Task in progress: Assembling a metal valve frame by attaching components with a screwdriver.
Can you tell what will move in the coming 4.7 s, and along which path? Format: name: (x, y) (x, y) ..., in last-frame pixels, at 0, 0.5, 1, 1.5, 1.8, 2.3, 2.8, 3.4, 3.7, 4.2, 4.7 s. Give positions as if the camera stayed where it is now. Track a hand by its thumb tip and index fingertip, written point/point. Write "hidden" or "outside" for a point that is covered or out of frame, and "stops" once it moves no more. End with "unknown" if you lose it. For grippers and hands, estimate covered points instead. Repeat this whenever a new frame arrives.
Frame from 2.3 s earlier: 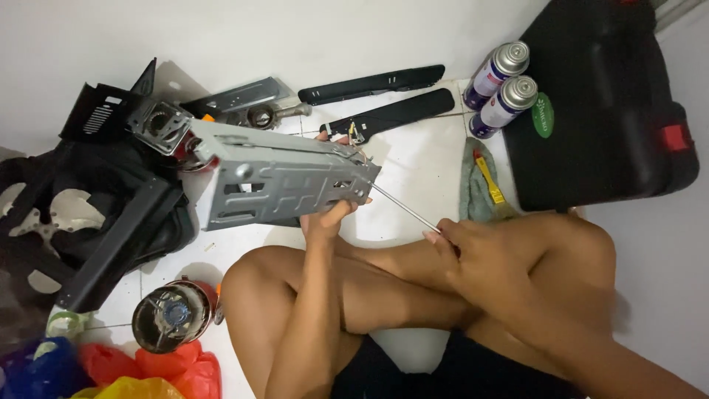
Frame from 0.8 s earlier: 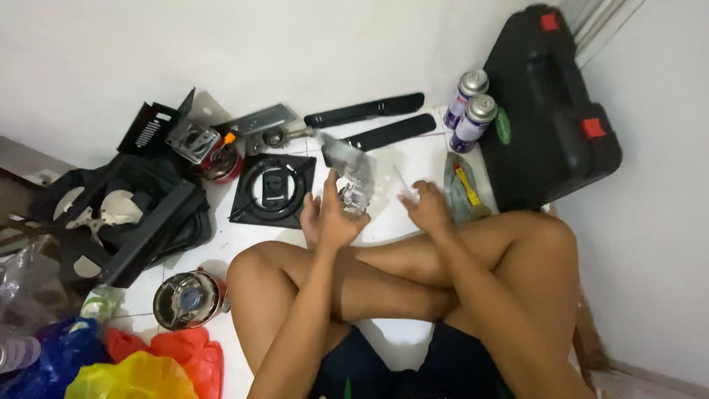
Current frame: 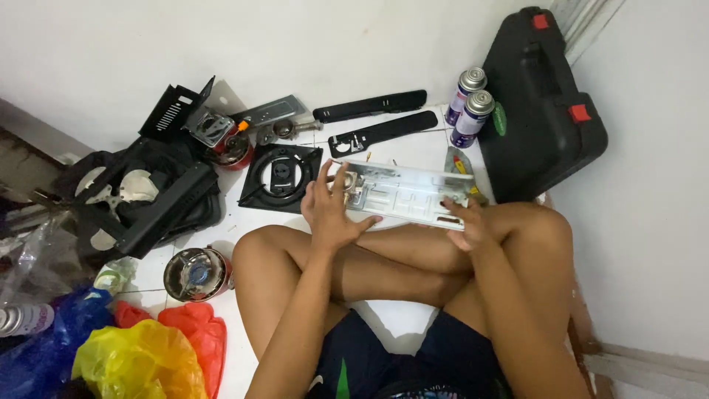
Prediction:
silver metal valve frame: (401, 195) (396, 215) (385, 216) (360, 204) (379, 185) (376, 203) (385, 219) (381, 215) (385, 226) (388, 223) (393, 224)
left hand: (376, 219)/(343, 160) (332, 216)/(318, 194) (333, 224)/(313, 204) (294, 224)/(291, 215) (308, 206)/(306, 198) (307, 213)/(303, 209) (334, 202)/(323, 194) (324, 187)/(329, 210) (331, 204)/(337, 224) (334, 202)/(335, 219) (338, 208)/(344, 225)
right hand: (446, 201)/(446, 192) (455, 204)/(455, 200) (439, 207)/(444, 210) (389, 234)/(406, 237) (392, 261)/(404, 267) (392, 260)/(392, 260) (469, 204)/(443, 206) (436, 204)/(426, 204) (437, 199)/(420, 201) (444, 194)/(437, 198) (447, 192)/(440, 195)

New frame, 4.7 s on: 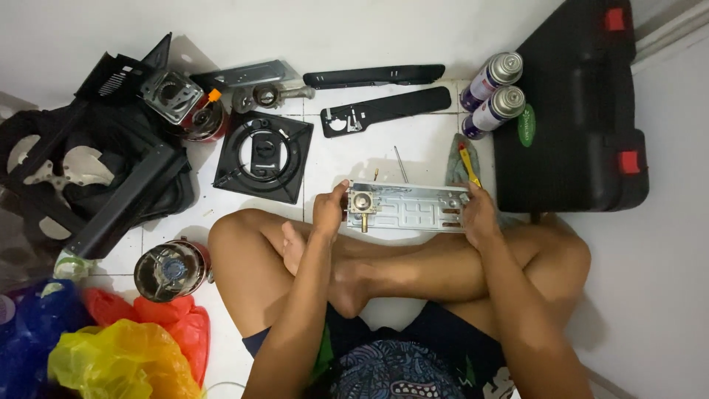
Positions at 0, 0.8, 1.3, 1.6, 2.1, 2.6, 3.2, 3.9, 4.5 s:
silver metal valve frame: (407, 206) (410, 209) (412, 209) (411, 209) (412, 210) (409, 208) (402, 224) (413, 216) (411, 218)
left hand: (346, 183)/(351, 200) (346, 183)/(353, 195) (350, 184)/(357, 199) (349, 183)/(357, 204) (352, 186)/(356, 208) (341, 186)/(354, 178) (339, 225)/(350, 188) (342, 215)/(345, 186) (339, 210)/(344, 191)
right hand: (473, 180)/(463, 178) (477, 184)/(457, 183) (481, 187)/(463, 186) (475, 187)/(456, 187) (478, 187)/(459, 187) (454, 226)/(461, 197) (437, 259)/(456, 207) (450, 241)/(466, 203) (448, 243)/(461, 203)

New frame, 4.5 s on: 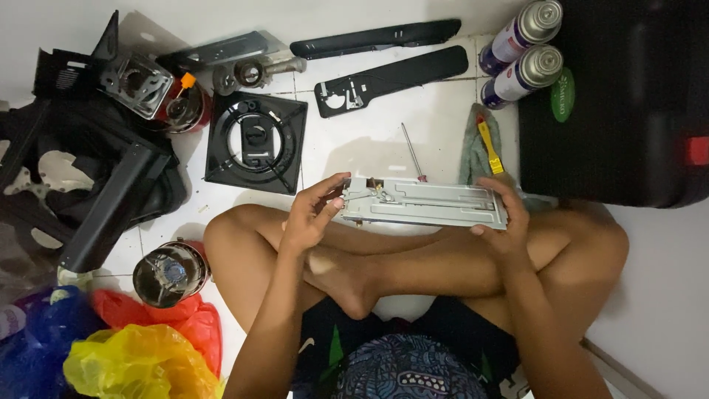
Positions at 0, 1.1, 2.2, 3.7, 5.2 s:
silver metal valve frame: (423, 204) (425, 204) (420, 196) (308, 160) (287, 162)
left hand: (341, 200)/(346, 176) (341, 203)/(345, 182) (376, 197)/(399, 205) (361, 188)/(330, 156) (342, 186)/(319, 161)
right hand: (465, 230)/(482, 181) (472, 228)/(483, 179) (466, 167)/(440, 104) (395, 201)/(412, 150) (391, 205)/(436, 167)

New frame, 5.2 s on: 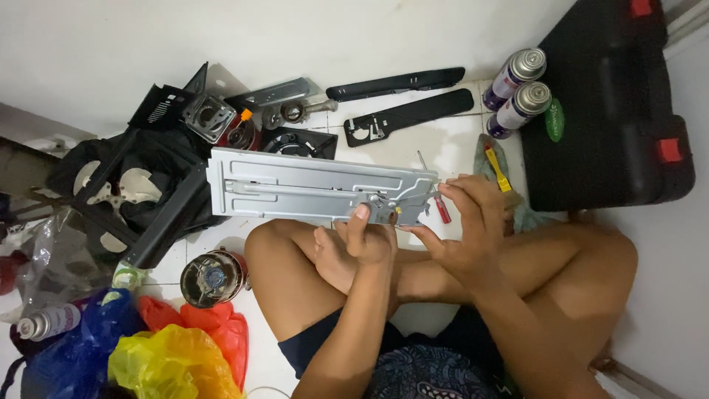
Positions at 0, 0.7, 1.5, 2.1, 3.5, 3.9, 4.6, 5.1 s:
left hand: (364, 211)/(346, 191) (362, 211)/(350, 197) (362, 210)/(350, 186) (362, 213)/(353, 189) (364, 208)/(342, 185) (361, 205)/(352, 184) (366, 207)/(354, 175) (370, 209)/(352, 176)
right hand: (405, 218)/(439, 181) (408, 219)/(433, 196) (403, 216)/(430, 195) (407, 220)/(441, 190) (406, 225)/(438, 171) (410, 219)/(429, 202) (435, 226)/(434, 172) (434, 223)/(431, 171)

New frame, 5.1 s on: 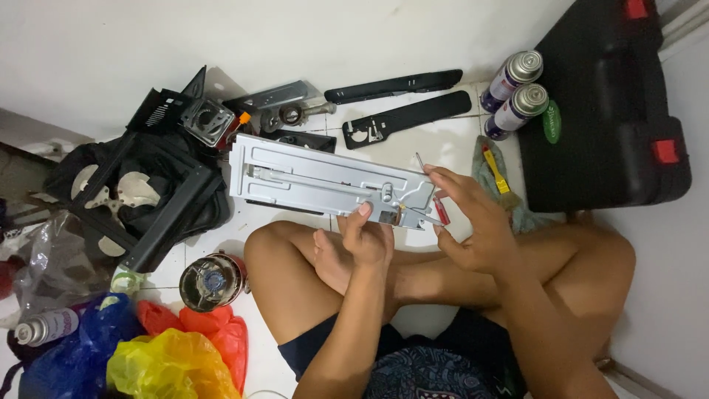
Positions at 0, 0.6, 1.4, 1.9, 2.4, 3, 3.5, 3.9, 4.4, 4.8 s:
left hand: (370, 211)/(351, 179) (371, 211)/(350, 178) (366, 213)/(339, 190) (358, 210)/(340, 188) (365, 216)/(342, 184) (366, 212)/(342, 185) (364, 213)/(338, 192) (365, 212)/(342, 190) stops
right hand: (433, 225)/(430, 173) (441, 220)/(441, 167) (408, 229)/(437, 182) (407, 226)/(424, 208) (422, 232)/(418, 184) (429, 232)/(436, 179) (405, 227)/(424, 201) (414, 230)/(431, 191) (429, 224)/(421, 175) (431, 219)/(420, 173)

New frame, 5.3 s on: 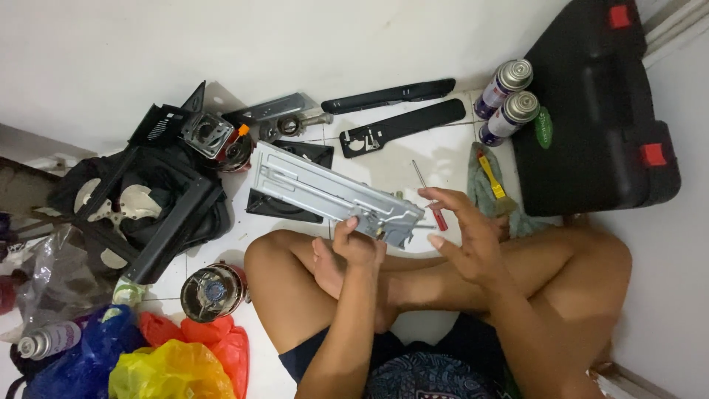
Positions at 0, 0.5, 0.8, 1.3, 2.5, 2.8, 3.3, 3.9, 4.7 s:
silver metal valve frame: (336, 194) (347, 197) (356, 192) (370, 186) (375, 195) (369, 196) (373, 200) (381, 199) (372, 201)
left hand: (358, 223)/(349, 190) (319, 202)/(366, 165) (330, 194)/(370, 169) (341, 189)/(397, 182) (359, 191)/(390, 178) (348, 192)/(385, 180) (358, 199)/(389, 184) (355, 190)/(405, 193) (346, 195)/(393, 194)
right hand: (429, 234)/(427, 189) (402, 266)/(419, 207) (397, 278)/(401, 234) (382, 279)/(392, 248) (382, 284)/(375, 281) (379, 293)/(367, 288) (379, 295)/(384, 263) (372, 278)/(396, 279) (380, 289)/(371, 290)

